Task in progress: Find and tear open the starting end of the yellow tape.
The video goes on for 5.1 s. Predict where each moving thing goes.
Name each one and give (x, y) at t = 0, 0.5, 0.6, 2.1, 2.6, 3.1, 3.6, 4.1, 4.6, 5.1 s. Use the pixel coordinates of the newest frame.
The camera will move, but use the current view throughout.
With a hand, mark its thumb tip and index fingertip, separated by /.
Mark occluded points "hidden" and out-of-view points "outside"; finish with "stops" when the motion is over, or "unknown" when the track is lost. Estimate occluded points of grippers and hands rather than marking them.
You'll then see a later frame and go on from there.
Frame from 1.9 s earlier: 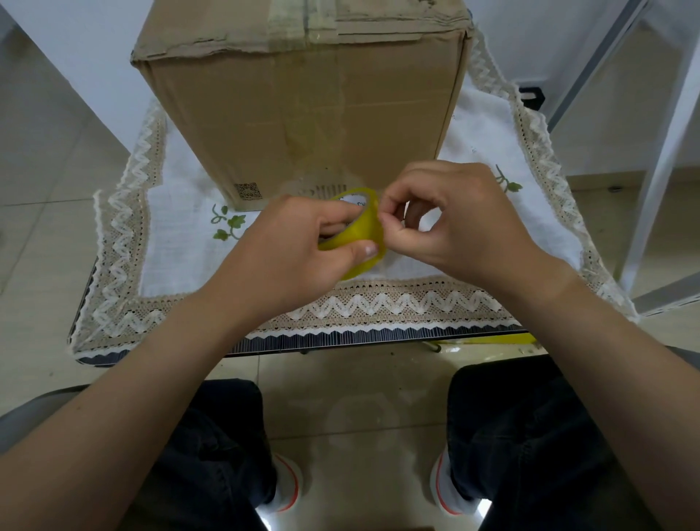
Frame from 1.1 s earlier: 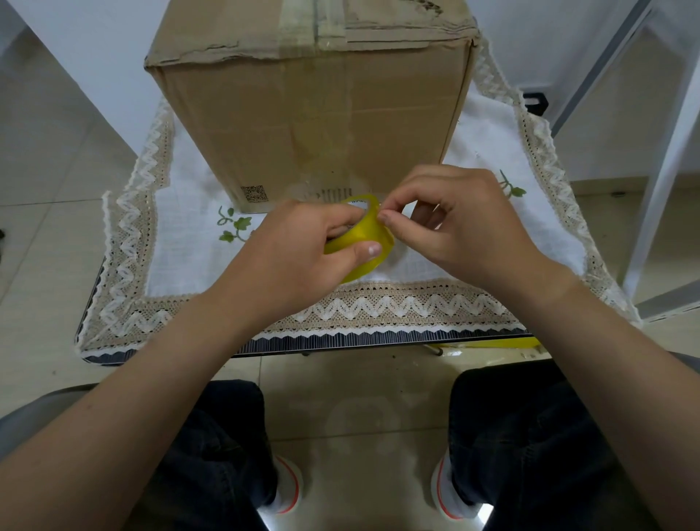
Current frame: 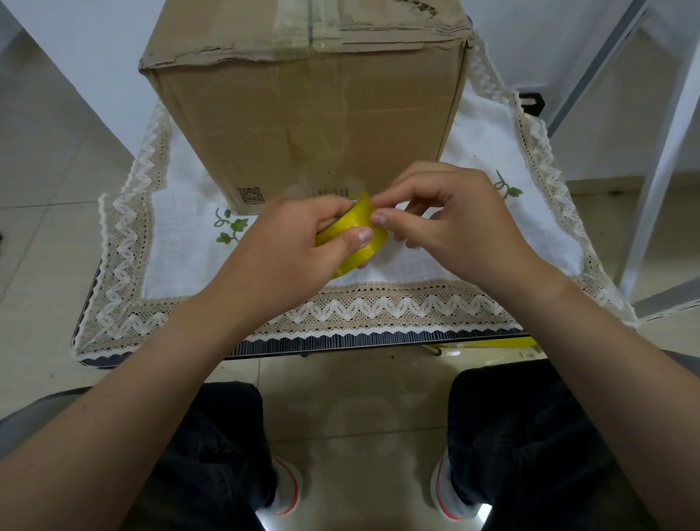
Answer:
yellow tape roll: (353, 233) (356, 229) (355, 225) (331, 228) (339, 249) (339, 250) (356, 245) (360, 244) (357, 246) (351, 238)
left hand: (367, 225)/(370, 221) (366, 214)/(366, 222) (363, 209)/(363, 217) (351, 204)/(318, 231) (368, 198)/(368, 203) (342, 172)/(357, 210) (380, 193)/(383, 180) (377, 193)/(363, 204) (372, 190)/(366, 196) (346, 164)/(346, 143)
right hand: (375, 216)/(372, 206) (390, 195)/(392, 202) (391, 192)/(393, 202) (377, 194)/(375, 196) (376, 180)/(377, 168) (358, 196)/(362, 177) (379, 162)/(383, 171) (373, 157)/(375, 166) (364, 157)/(367, 163) (360, 163)/(366, 168)

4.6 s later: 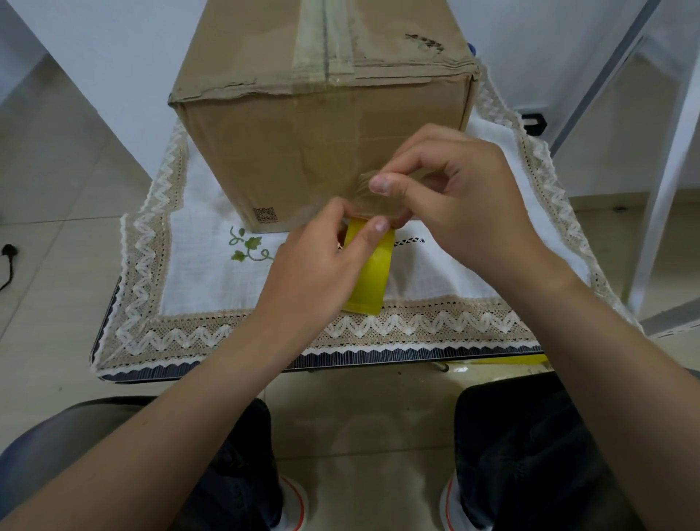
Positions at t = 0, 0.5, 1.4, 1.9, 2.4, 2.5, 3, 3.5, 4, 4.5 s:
yellow tape roll: (369, 265) (363, 258) (362, 255) (360, 240) (361, 245) (365, 238) (361, 247) (365, 245) stops
left hand: (384, 212)/(377, 216) (359, 188)/(359, 169) (351, 183)/(355, 181) (339, 166)/(349, 162) (352, 189)/(322, 180) (361, 198)/(338, 204) (364, 200)/(357, 188) (369, 196)/(365, 191) (366, 187)/(370, 188) (360, 190)/(366, 187)
right hand: (376, 181)/(378, 187) (372, 188)/(377, 192) (383, 189)/(399, 104) (376, 176)/(385, 182) (376, 182)/(380, 187) (378, 180)/(383, 183) (377, 183)/(381, 188) (376, 185)/(382, 190) (375, 174)/(387, 175) (376, 180)/(383, 178)

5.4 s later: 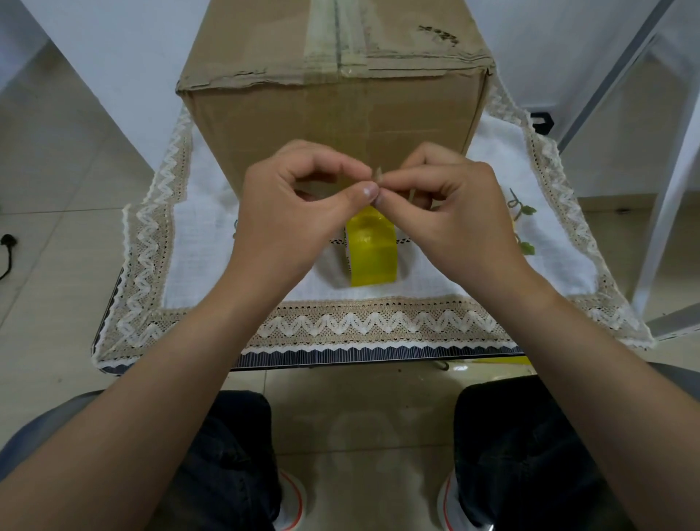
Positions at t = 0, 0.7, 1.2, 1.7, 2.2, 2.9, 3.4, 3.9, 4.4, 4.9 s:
yellow tape roll: (372, 244) (369, 246) (381, 247) (382, 248) (377, 250) (401, 232) (408, 220) (400, 199) (384, 218) (476, 201)
left hand: (375, 185)/(366, 169) (367, 184)/(370, 170) (348, 183)/(376, 175) (370, 182)/(380, 179) (366, 182)/(372, 191) (407, 209)/(402, 214) (402, 229)/(410, 221) (400, 234)/(391, 224) (380, 214)/(366, 240) (444, 193)/(446, 230)
right hand: (376, 191)/(371, 189) (369, 197)/(367, 203) (380, 183)/(378, 198) (376, 187)/(372, 199) (359, 213)/(362, 214) (394, 166)/(395, 162) (412, 156)/(415, 162) (402, 162)/(399, 193) (383, 191)/(383, 210) (458, 179)/(486, 197)

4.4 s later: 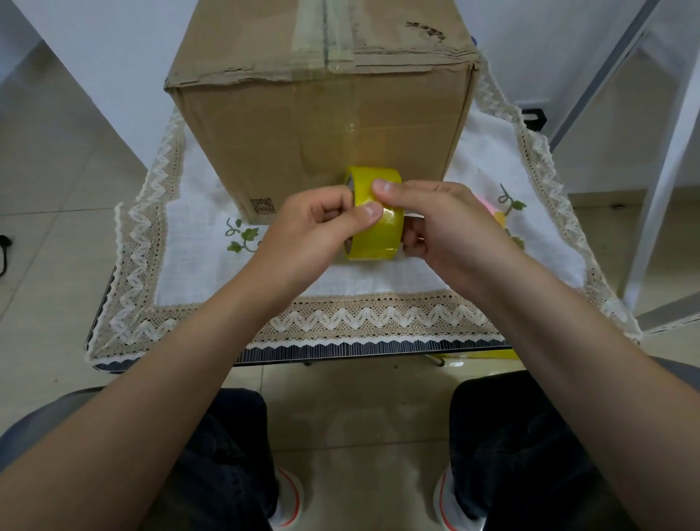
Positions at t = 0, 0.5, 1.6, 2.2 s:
yellow tape roll: (374, 214) (466, 196) (497, 173) (522, 159)
small pink cutter: (488, 206) (488, 206) (488, 206) (464, 185)
left hand: (370, 210)/(356, 236) (432, 188)/(435, 225) (429, 209)/(434, 245) (435, 214)/(435, 247)
right hand: (371, 187)/(372, 206) (446, 174)/(474, 192) (484, 157)/(487, 151) (457, 180)/(468, 183)

